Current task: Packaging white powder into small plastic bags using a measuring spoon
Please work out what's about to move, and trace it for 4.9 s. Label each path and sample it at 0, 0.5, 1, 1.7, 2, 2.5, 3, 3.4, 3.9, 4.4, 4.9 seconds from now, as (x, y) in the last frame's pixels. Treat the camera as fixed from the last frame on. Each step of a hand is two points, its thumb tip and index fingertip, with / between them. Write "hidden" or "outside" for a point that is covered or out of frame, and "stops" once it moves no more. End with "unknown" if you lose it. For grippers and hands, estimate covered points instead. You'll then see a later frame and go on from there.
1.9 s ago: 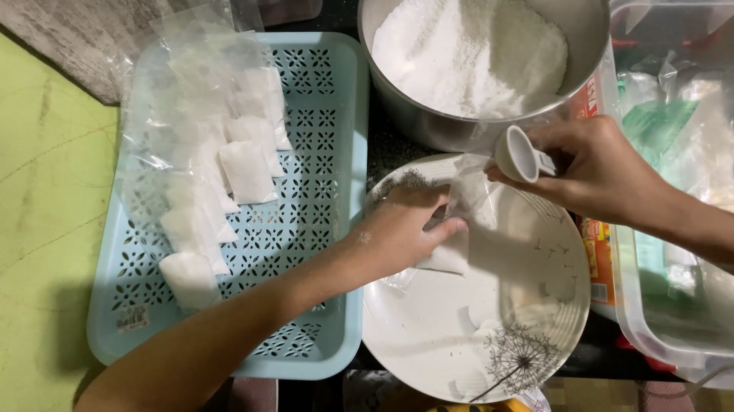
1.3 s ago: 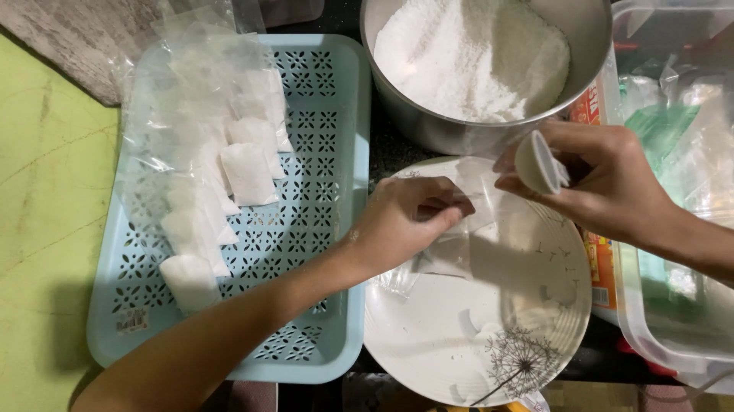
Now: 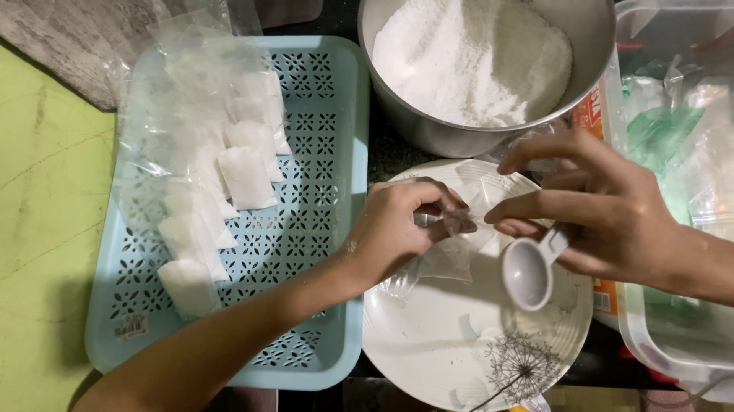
white plastic measuring spoon: (537, 265) (516, 264) (502, 264) (515, 254) (527, 190) (535, 108) (491, 40) (463, 84) (485, 93) (504, 122) (502, 148)
clear plastic bag with white powder: (455, 240) (457, 243) (454, 243) (452, 244) (455, 240) (455, 241) (461, 232) (459, 228) (456, 229) (451, 227) (457, 218)
left hand: (471, 235)/(465, 217) (468, 240)/(469, 228) (471, 238)/(461, 232) (470, 238)/(472, 228) (455, 231)/(459, 211) (469, 226)/(469, 214) (471, 213)/(467, 207) (462, 208)/(462, 201) (459, 206)/(459, 198) (465, 208)/(458, 196) (464, 206)/(462, 190)
right hand: (503, 234)/(496, 211) (519, 228)/(491, 219) (497, 232)/(471, 210) (504, 246)/(484, 211) (544, 199)/(520, 171) (563, 124)/(554, 96) (524, 26)/(507, 21) (492, 73)/(481, 72) (512, 83)/(506, 82) (544, 132)/(532, 107) (531, 142)/(533, 125)

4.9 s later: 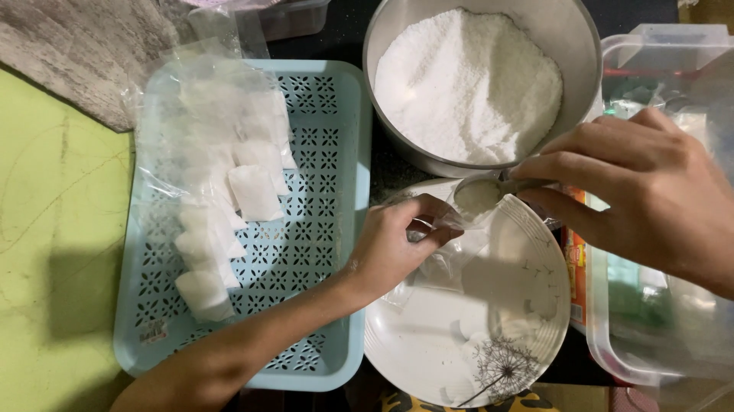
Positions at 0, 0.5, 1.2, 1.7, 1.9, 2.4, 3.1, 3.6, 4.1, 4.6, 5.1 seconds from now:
white plastic measuring spoon: (493, 191) (484, 171) (428, 91) (467, 138) (472, 132) (503, 189) (487, 207) (482, 227) (474, 253) (468, 255) (476, 121)
left hand: (458, 233)/(457, 218) (459, 235)/(456, 215) (443, 234)/(445, 205) (455, 239)/(446, 206) (456, 239)/(446, 204) (450, 241)/(438, 199) (452, 236)/(444, 201) (449, 232)/(442, 199) (447, 240)/(448, 196) (443, 236)/(443, 199) (442, 234)/(443, 206)
right hand: (519, 187)/(521, 174) (523, 165)/(518, 156) (451, 85)/(443, 80) (487, 134)/(480, 130) (502, 133)/(494, 124) (538, 192)/(523, 168) (520, 211)/(519, 198) (497, 236)/(496, 207) (494, 239)/(485, 229) (490, 259)/(460, 228) (518, 128)/(503, 111)

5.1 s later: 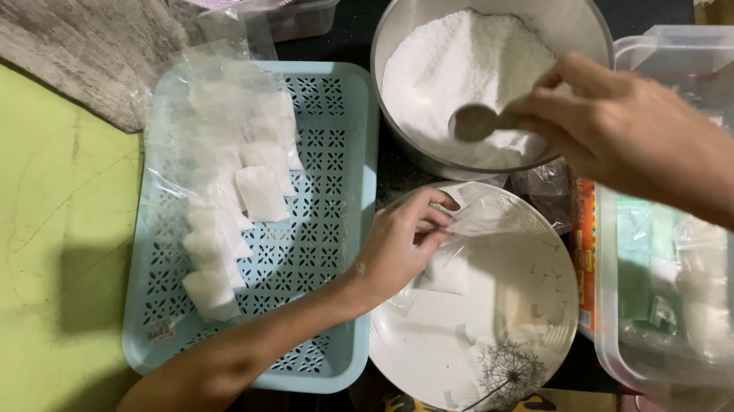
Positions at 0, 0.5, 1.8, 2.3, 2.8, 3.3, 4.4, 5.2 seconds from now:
white plastic measuring spoon: (486, 122) (475, 136) (505, 185) (499, 122) (456, 112) (486, 137) (511, 190) (517, 198)
right hand: (529, 130)/(514, 113) (504, 129)/(494, 126) (533, 184)/(536, 170) (541, 125)/(536, 117) (495, 98)/(472, 100) (525, 127)/(508, 121) (537, 190)/(538, 171) (535, 233)/(519, 186)

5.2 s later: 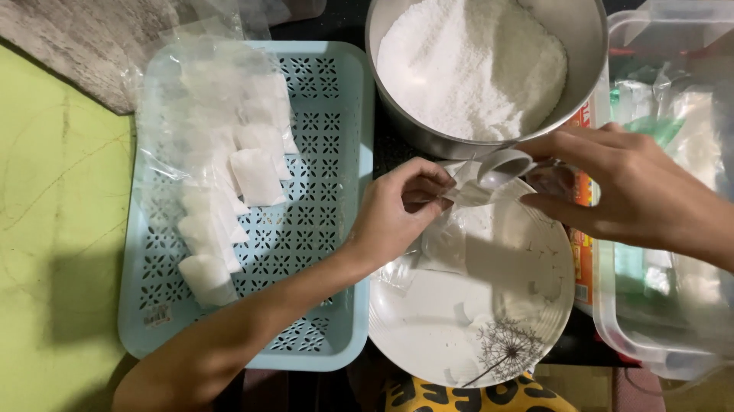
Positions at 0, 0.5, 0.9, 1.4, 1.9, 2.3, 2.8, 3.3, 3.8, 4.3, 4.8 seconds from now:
white plastic measuring spoon: (514, 167) (538, 192) (510, 204) (549, 227) (630, 176) (587, 172) (602, 166) (585, 175) (557, 180) (533, 194) (524, 199)
clear plastic bag with white powder: (454, 222) (458, 221) (460, 221) (466, 226) (483, 227) (482, 221) (475, 204) (258, 186) (247, 180) (251, 188) (252, 194)
left hand: (446, 205)/(450, 183) (463, 216)/(460, 187) (464, 209)/(465, 194) (472, 229)/(472, 218) (478, 264)/(489, 237) (487, 272)/(492, 230) (466, 215)/(479, 202) (270, 169)/(281, 183) (226, 130)/(207, 143) (218, 94)/(214, 89) (198, 95)/(200, 76)
right hand: (532, 201)/(515, 154) (515, 202)/(507, 188) (496, 216)/(488, 177) (501, 239)/(498, 180) (540, 197)/(539, 192) (529, 207)/(519, 192) (533, 195)/(534, 196) (524, 200)/(523, 201) (513, 206)/(498, 198) (502, 221)/(486, 205) (496, 225)/(481, 211)

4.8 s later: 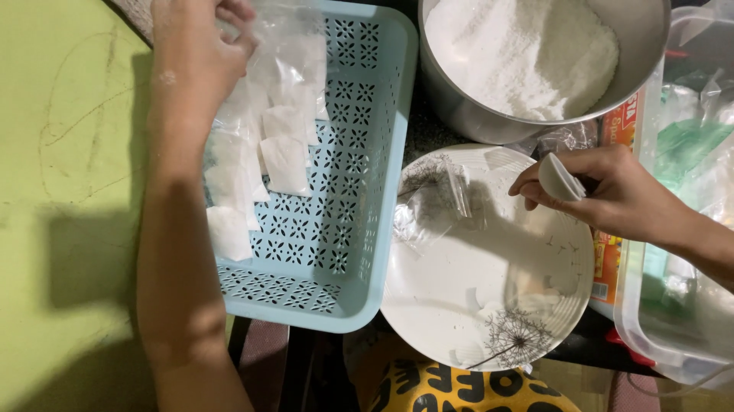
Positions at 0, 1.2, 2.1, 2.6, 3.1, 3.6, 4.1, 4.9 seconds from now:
white plastic measuring spoon: (562, 180) (514, 188) (537, 164) (539, 158) (550, 156) (537, 155) (550, 157) (559, 148)
empty clear plastic bag: (445, 199) (475, 193) (494, 180) (489, 177) (499, 171) (529, 224) (503, 193) (511, 209)
left hand: (247, 37)/(253, 16) (426, 213)/(437, 217) (490, 184)/(497, 173) (478, 190)/(482, 140) (470, 152)/(472, 122) (519, 203)/(544, 209) (496, 184)/(496, 182) (508, 220)/(507, 204)
right hand: (529, 204)/(514, 189) (521, 206)/(509, 182) (516, 207)/(510, 171) (526, 186)/(512, 197) (531, 185)/(541, 232) (531, 186)/(531, 218) (533, 181)/(522, 211) (526, 189)/(527, 166)

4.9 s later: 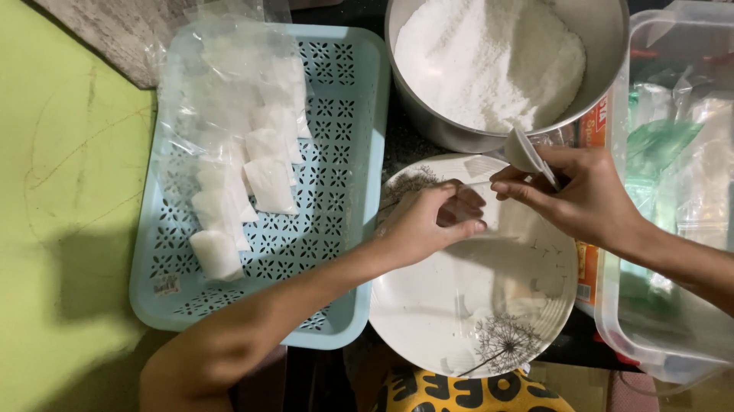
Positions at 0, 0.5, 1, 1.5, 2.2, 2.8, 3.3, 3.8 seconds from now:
white plastic measuring spoon: (529, 156) (515, 167) (521, 157) (509, 164) (516, 158) (511, 170) (513, 170) (493, 199)
empty clear plastic bag: (487, 217) (485, 237) (484, 240) (477, 239) (481, 239) (481, 243) (479, 249) (474, 254)
left hand: (485, 228)/(484, 212) (484, 211)/(478, 188) (477, 202)/(467, 184) (473, 210)/(455, 194) (476, 207)/(469, 188) (468, 197)/(462, 197) (472, 208)/(460, 171) (479, 217)/(463, 184)
right hand: (500, 197)/(500, 174) (494, 198)/(495, 171) (493, 187)/(494, 183) (481, 208)/(480, 199) (486, 198)/(483, 187) (485, 199)/(480, 186) (482, 209)/(489, 184) (477, 220)/(483, 193)

